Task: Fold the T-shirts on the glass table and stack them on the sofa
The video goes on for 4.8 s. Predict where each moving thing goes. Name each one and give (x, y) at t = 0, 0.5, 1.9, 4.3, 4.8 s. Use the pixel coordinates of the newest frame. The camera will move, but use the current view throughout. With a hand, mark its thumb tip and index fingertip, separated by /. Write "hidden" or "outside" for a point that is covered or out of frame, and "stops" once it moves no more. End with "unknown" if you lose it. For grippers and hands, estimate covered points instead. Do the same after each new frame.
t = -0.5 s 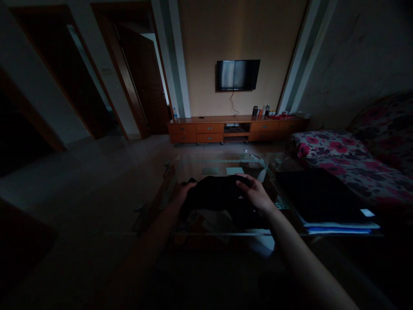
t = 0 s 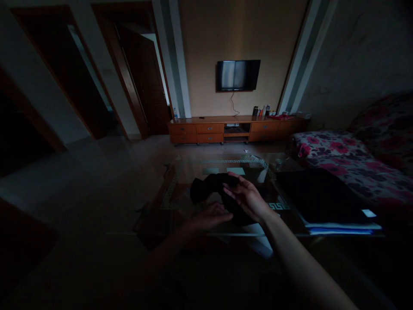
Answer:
black T-shirt with white and pink logo: (221, 193) (219, 196) (205, 204) (214, 277) (210, 243)
left hand: (230, 214)/(226, 211) (221, 198)/(218, 198) (191, 181)/(191, 183) (46, 172)/(70, 160) unknown
right hand: (232, 189)/(231, 174) (226, 187)/(226, 169) (259, 172)/(253, 172) (357, 152)/(346, 155) (368, 153)/(350, 153)

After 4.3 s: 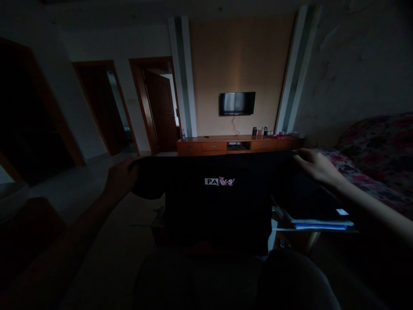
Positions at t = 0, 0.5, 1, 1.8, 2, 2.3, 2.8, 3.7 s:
black T-shirt with white and pink logo: (218, 202) (219, 205) (220, 200) (220, 213) (220, 215) stops
right hand: (294, 156)/(293, 159) (299, 157)/(298, 158) (245, 167)/(248, 162) (244, 207)/(247, 199) (245, 209)/(248, 201) (252, 196)/(253, 195) (250, 200)/(258, 195) (248, 199)/(253, 192)

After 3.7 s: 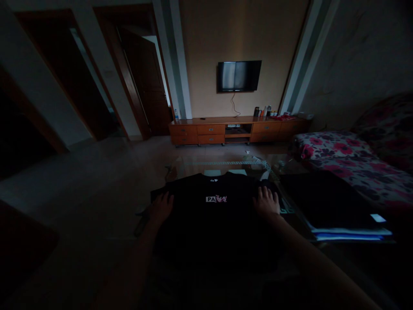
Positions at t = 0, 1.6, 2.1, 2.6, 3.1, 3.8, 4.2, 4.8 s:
left hand: (171, 198)/(166, 193) (169, 201)/(174, 179) (167, 220)/(175, 201) (171, 206)/(177, 192) (171, 209)/(182, 197) (189, 208)/(194, 200) (189, 198)/(192, 193) (198, 196)/(200, 194)
right hand: (254, 199)/(259, 189) (248, 202)/(251, 192) stops

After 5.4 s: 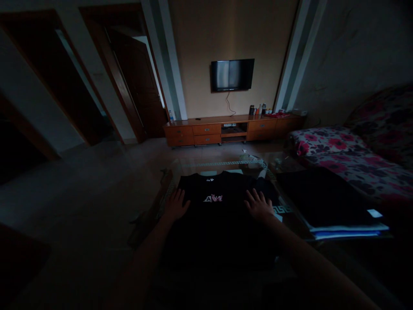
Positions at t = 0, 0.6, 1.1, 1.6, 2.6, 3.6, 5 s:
left hand: (188, 201)/(184, 192) (186, 192)/(180, 185) (186, 191)/(181, 182) (186, 191)/(182, 182) (186, 190)/(182, 182) (187, 203)/(185, 193) (187, 183)/(185, 181)
right hand: (246, 201)/(248, 192) (242, 200)/(247, 188) (262, 192)/(274, 191) (262, 183)/(265, 181) (239, 199)/(238, 191) (232, 202)/(235, 190) (229, 180)/(233, 175)

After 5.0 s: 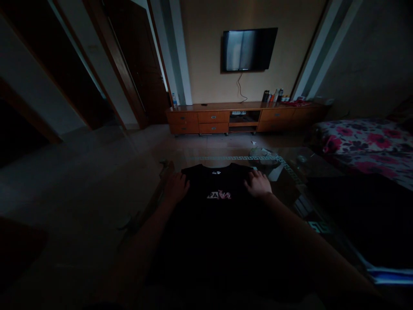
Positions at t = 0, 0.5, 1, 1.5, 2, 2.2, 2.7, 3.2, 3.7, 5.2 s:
black T-shirt with white and pink logo: (221, 228) (221, 231) (223, 223) (223, 214) (225, 217) (227, 224) (227, 226) (228, 229) (233, 239) (239, 285)
left hand: (190, 182)/(188, 178) (185, 222)/(184, 203) (192, 203)/(188, 188) (197, 182)/(194, 172) (178, 208)/(182, 203) (160, 259)/(171, 240) (139, 270)/(160, 263) (134, 281)/(155, 267) (115, 289)/(136, 264) (92, 298)/(110, 263)
right hand: (244, 181)/(247, 174) (259, 218)/(259, 200) (256, 201)/(258, 187) (249, 180)/(251, 170) (266, 204)/(262, 191) (294, 247)/(280, 223) (325, 281)/(301, 257) (339, 289)/(311, 268) (410, 302)/(365, 277) outside

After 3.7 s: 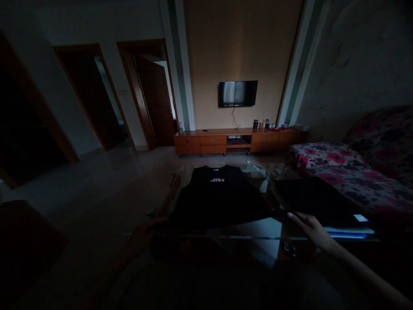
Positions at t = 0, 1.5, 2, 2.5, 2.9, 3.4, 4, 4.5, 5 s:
black T-shirt with white and pink logo: (219, 201) (220, 214) (220, 206) stops
left hand: (159, 226)/(167, 219) (155, 219)/(158, 213) (181, 187)/(179, 190) (181, 196)/(177, 189) (191, 199)/(192, 194) (204, 208)/(204, 199) (221, 220)/(222, 207) (219, 219)/(218, 205) (196, 216)/(188, 202)
right hand: (289, 216)/(285, 219) (294, 217)/(293, 222) (262, 190)/(263, 193) (260, 194)/(261, 186) (250, 198)/(252, 194) (242, 205)/(243, 197) (223, 214)/(225, 203) (219, 213)/(221, 202) (250, 214)/(254, 202)

